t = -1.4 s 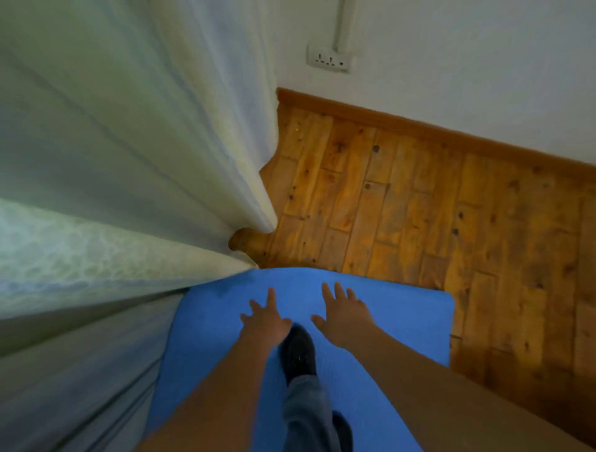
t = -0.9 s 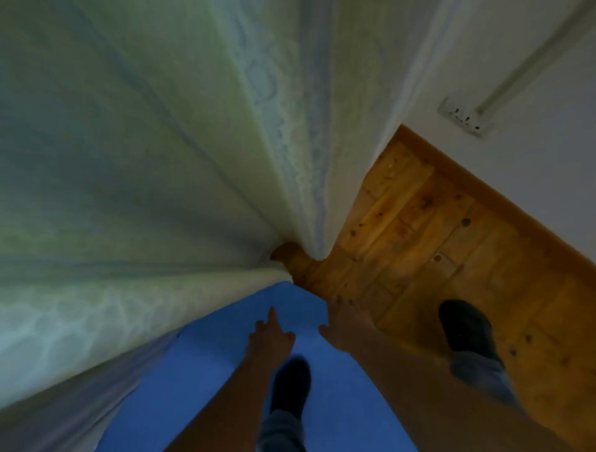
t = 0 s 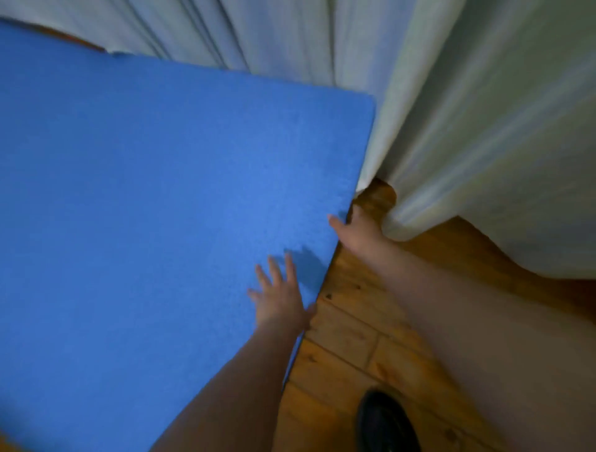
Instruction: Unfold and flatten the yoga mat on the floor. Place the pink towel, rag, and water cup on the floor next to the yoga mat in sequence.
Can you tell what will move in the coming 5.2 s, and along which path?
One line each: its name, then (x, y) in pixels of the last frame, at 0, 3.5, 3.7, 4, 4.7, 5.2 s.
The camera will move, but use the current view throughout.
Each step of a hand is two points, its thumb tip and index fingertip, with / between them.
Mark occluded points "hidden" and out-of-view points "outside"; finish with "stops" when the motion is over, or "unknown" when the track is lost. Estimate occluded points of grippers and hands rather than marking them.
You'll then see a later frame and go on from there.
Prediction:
blue yoga mat: (149, 219) (119, 219) stops
left hand: (316, 300)/(284, 252) (274, 295)/(267, 261) (193, 359)/(183, 303) unknown
right hand: (326, 217)/(339, 213) (368, 269)/(371, 263) (316, 320)/(327, 295) unknown

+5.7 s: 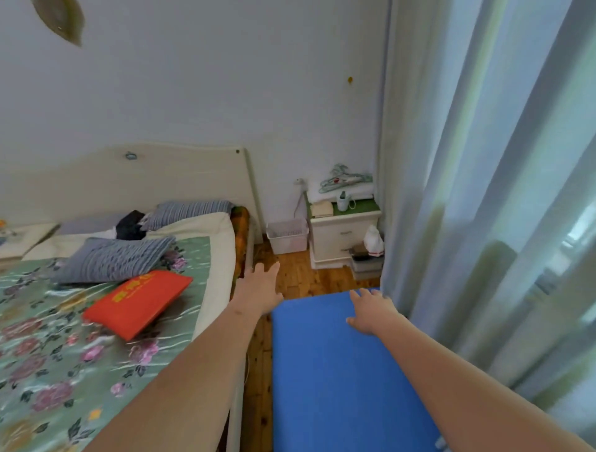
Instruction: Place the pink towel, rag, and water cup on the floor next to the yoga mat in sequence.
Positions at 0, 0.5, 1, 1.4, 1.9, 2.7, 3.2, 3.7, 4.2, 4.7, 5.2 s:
pink towel: hidden hidden (296, 238) (296, 238) (296, 238) (296, 238) (296, 237) (297, 244) (289, 216) (284, 164) (271, 160)
left hand: (282, 292)/(276, 259) (262, 194)/(261, 179) (270, 164)/(272, 151) (264, 158)/(264, 150) (264, 156)/(266, 151) (284, 206)/(283, 205) (286, 238)/(286, 239) (289, 238)/(291, 238) (293, 208)/(293, 209) (278, 153)/(279, 153) (265, 141)/(269, 144)
right hand: (347, 316)/(353, 291) (291, 210)/(298, 200) (302, 180)/(309, 174) (291, 168)/(296, 166) (282, 166)/(287, 167) (295, 205)/(297, 207) (294, 236)/(294, 237) (295, 241)/(295, 243) (290, 206)/(291, 203) (283, 148)/(285, 149) (264, 137)/(270, 139)

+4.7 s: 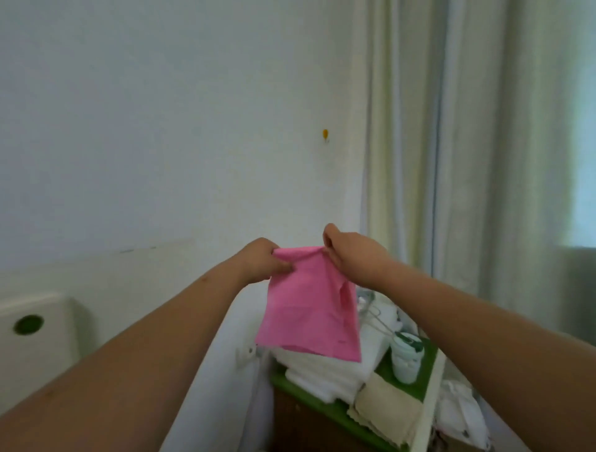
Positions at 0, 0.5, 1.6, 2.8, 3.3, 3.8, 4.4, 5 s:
pink towel: (312, 306) (364, 297) (371, 353) (462, 425) (431, 450) outside outside outside
left hand: (291, 269)/(282, 272) (327, 207)/(331, 224) (385, 297)/(402, 254) (393, 239)/(383, 259) (446, 261)/(432, 245) (454, 305)/(452, 315) (544, 451)/outside outside
right hand: (324, 247)/(331, 247) (365, 176)/(376, 189) (389, 258)/(386, 266) (439, 272)/(445, 285) (417, 279)/(416, 272) (547, 296)/(524, 320) outside outside

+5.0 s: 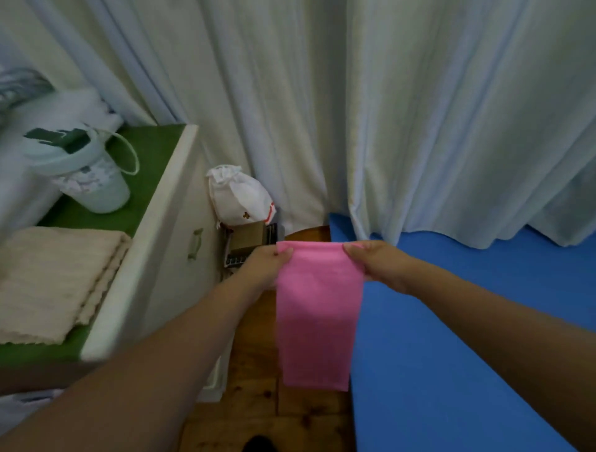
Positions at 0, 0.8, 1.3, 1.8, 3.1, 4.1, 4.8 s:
pink towel: (318, 315) (308, 242) (312, 293) (312, 292) (215, 339) stops
beige rag: (56, 282) (56, 282) (56, 282) (56, 282) (56, 282) (119, 267) (301, 379)
left hand: (292, 249)/(297, 253) (294, 270)/(295, 270) (298, 350)/(302, 345) (303, 370)/(306, 340) outside (64, 270)/(33, 182) (273, 350)/(277, 359)
right hand: (343, 244)/(336, 258) (332, 264)/(336, 267) (329, 382)/(328, 368) (314, 351)/(316, 329) outside (68, 240)/(71, 214) (315, 351)/(317, 348)

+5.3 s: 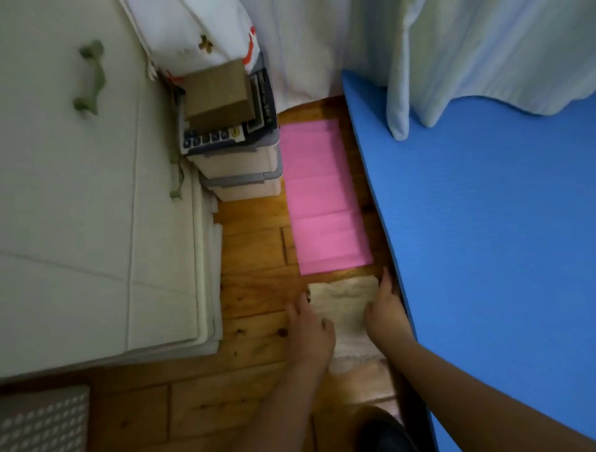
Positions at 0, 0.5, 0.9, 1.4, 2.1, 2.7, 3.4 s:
pale green lidded water cup: hidden hidden hidden hidden hidden (350, 351) (380, 438)

